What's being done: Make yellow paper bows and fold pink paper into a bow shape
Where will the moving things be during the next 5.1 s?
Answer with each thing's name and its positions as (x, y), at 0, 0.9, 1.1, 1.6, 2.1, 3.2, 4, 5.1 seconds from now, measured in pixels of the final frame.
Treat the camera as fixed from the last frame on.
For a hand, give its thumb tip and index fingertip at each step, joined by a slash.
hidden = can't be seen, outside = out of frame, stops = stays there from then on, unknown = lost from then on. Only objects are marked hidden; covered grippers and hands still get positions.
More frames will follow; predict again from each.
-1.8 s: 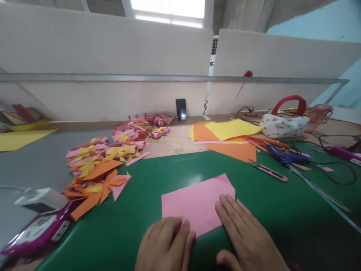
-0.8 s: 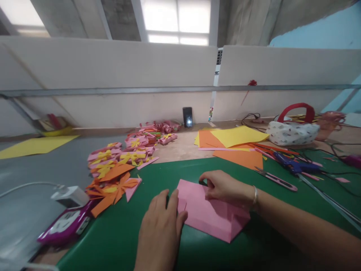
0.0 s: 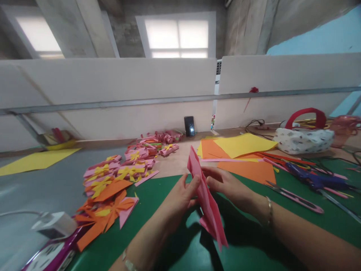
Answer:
pink paper sheet: (206, 197) (203, 180) (200, 175) (200, 181) (195, 171) (201, 192) (198, 186) (208, 223)
left hand: (202, 173)/(201, 171) (193, 179)/(200, 175) unknown
right hand: (206, 176)/(196, 168) (222, 177)/(221, 175) (223, 174)/(224, 169) (223, 173)/(224, 169) (224, 173)/(223, 170) (217, 163)/(232, 171) (219, 166)/(230, 173) (218, 190)/(213, 185)

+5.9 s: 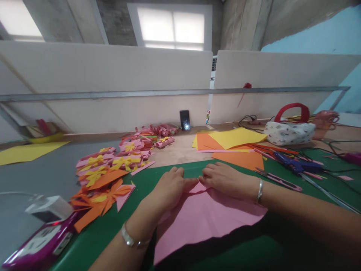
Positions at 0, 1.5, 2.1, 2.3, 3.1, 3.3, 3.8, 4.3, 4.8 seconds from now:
pink paper sheet: (202, 211) (201, 201) (207, 198) (204, 198) (206, 202) (207, 202) (202, 213) (200, 202) (213, 172)
left hand: (191, 188)/(198, 187) (211, 234)/(216, 224) (182, 207)/(182, 201) (200, 216)/(205, 220) (150, 249)/(173, 225) (151, 246)/(168, 216) (165, 230)/(160, 198) (166, 161)/(161, 158) unknown
right hand: (206, 184)/(208, 184) (243, 227)/(224, 215) (234, 199)/(233, 196) (219, 212)/(217, 213) (264, 214)/(251, 215) (258, 204)/(241, 197) (221, 208)/(209, 198) (218, 162)/(217, 176) (216, 152)/(218, 150)

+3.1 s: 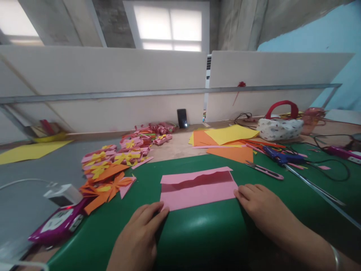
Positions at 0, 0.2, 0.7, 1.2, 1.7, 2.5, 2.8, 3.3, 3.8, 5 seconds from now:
pink paper sheet: (198, 189) (199, 188) (193, 196) (190, 185) (204, 163) (192, 173) (192, 172) (200, 167) (197, 174) (192, 175)
left hand: (150, 226)/(169, 208) (150, 224)/(165, 201) (161, 210)/(157, 184) (161, 151)/(158, 150) unknown
right hand: (248, 198)/(238, 200) (242, 189)/(228, 184) (210, 193)/(200, 185) (205, 152)/(205, 164) (208, 146)/(210, 144) (204, 162)/(205, 159) (204, 161)/(202, 158) (205, 154)/(207, 153) (206, 162)/(205, 158) (199, 161)/(206, 164)

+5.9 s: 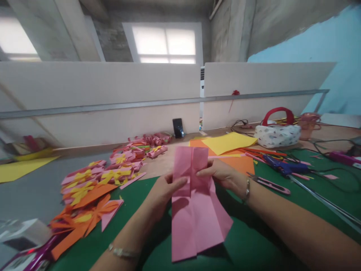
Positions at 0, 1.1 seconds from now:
pink paper sheet: (195, 197) (192, 189)
left hand: (191, 178)/(192, 174) (177, 182)/(181, 176)

